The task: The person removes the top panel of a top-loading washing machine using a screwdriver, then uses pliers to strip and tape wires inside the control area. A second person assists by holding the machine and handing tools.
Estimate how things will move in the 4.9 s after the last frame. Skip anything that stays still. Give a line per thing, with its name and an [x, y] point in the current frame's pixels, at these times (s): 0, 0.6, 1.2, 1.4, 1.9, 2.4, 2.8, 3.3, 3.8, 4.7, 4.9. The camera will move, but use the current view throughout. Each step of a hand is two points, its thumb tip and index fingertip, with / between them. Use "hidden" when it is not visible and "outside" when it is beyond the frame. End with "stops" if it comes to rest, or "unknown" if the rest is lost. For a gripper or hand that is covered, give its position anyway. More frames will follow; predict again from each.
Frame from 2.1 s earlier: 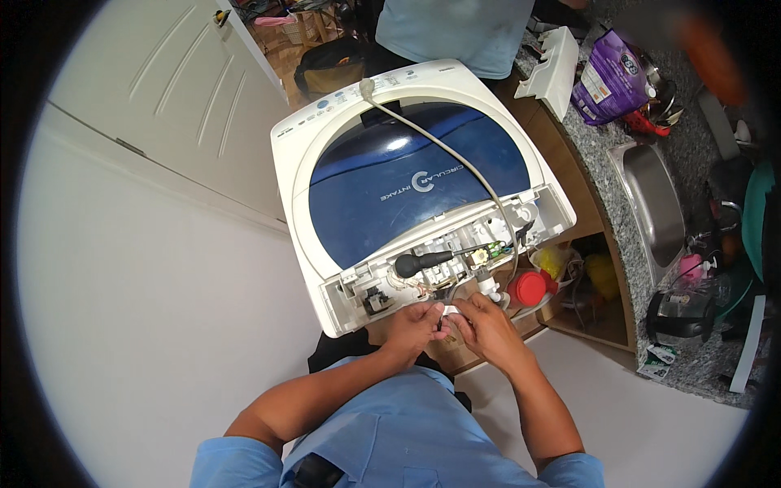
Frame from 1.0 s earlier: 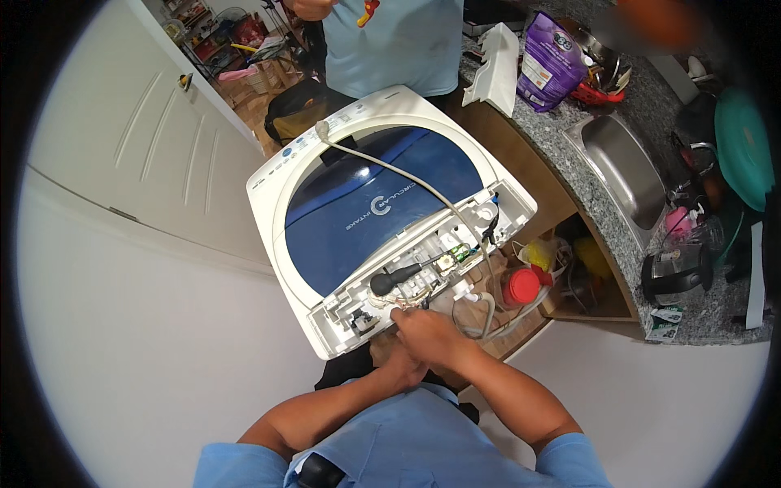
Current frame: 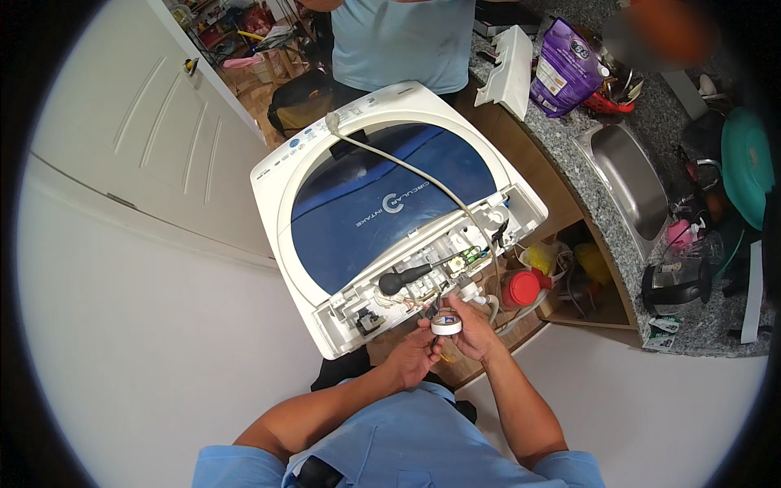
white electrical tape roll: [445, 323] [427, 318] [435, 324] [437, 321] [429, 318] [420, 315] [435, 318] [440, 315] [427, 339] [432, 330] [444, 326]
thin wire bundle: [433, 320] [430, 323] [424, 313] [426, 314] [432, 309] [425, 324] [426, 319] [422, 318] [435, 314] [419, 314] [429, 315]
left hand: [435, 330]/[439, 329] [431, 328]/[432, 330] [421, 326]/[426, 323] [426, 320]/[428, 324] [431, 318]/[433, 321] [423, 320]/[427, 326] [426, 323]/[429, 327] [423, 318]/[426, 322] [429, 319]/[425, 326] [419, 332]/[422, 323] [424, 319]/[435, 312]
right hand: [442, 309]/[433, 308] [443, 313]/[439, 319] [431, 320]/[438, 315] [437, 329]/[443, 330] [442, 323]/[448, 331] [428, 317]/[425, 315] [459, 290]/[426, 306] [445, 321]/[456, 300] [431, 332]/[429, 324] [430, 335]/[435, 327] [445, 326]/[445, 326]

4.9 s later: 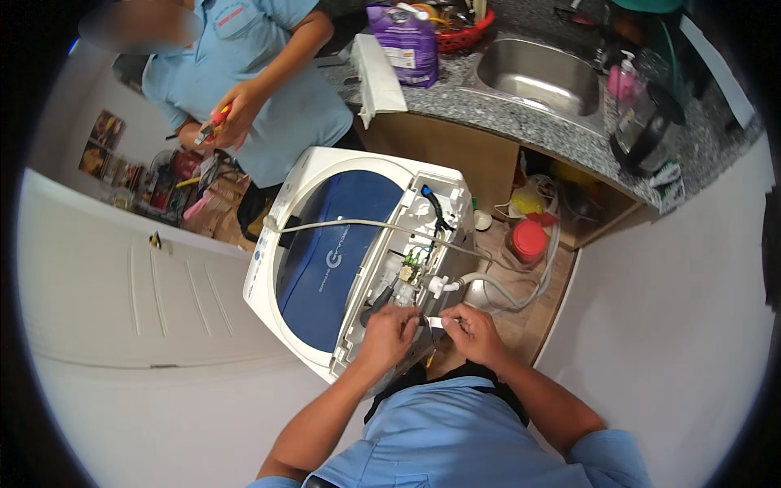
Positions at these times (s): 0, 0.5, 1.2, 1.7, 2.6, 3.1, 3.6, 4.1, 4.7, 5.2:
white electrical tape roll: [444, 322] [447, 321] [424, 325] [443, 304] [451, 297] [423, 323] [434, 313] [431, 324] [454, 317] [428, 324]
thin wire bundle: [423, 321] [432, 313] [433, 308] [429, 300] [438, 302] [429, 295] [428, 307] [432, 299] [434, 303] [431, 306]
left hand: [420, 326]/[427, 315] [426, 310]/[426, 304] [431, 306]/[441, 297] [425, 305]/[441, 289] [426, 308]/[441, 301] [431, 304]/[432, 301] [425, 313]/[430, 309] [434, 303]/[432, 301] [434, 308]/[434, 304] [429, 311]/[437, 308]
right hand: [444, 321]/[446, 321] [449, 306]/[444, 312] [411, 336]/[428, 325] [416, 337]/[445, 309] [441, 295]/[448, 294] [410, 336]/[434, 306] [445, 296]/[445, 308] [421, 337]/[436, 306] [437, 318]/[463, 304] [429, 320]/[450, 298]

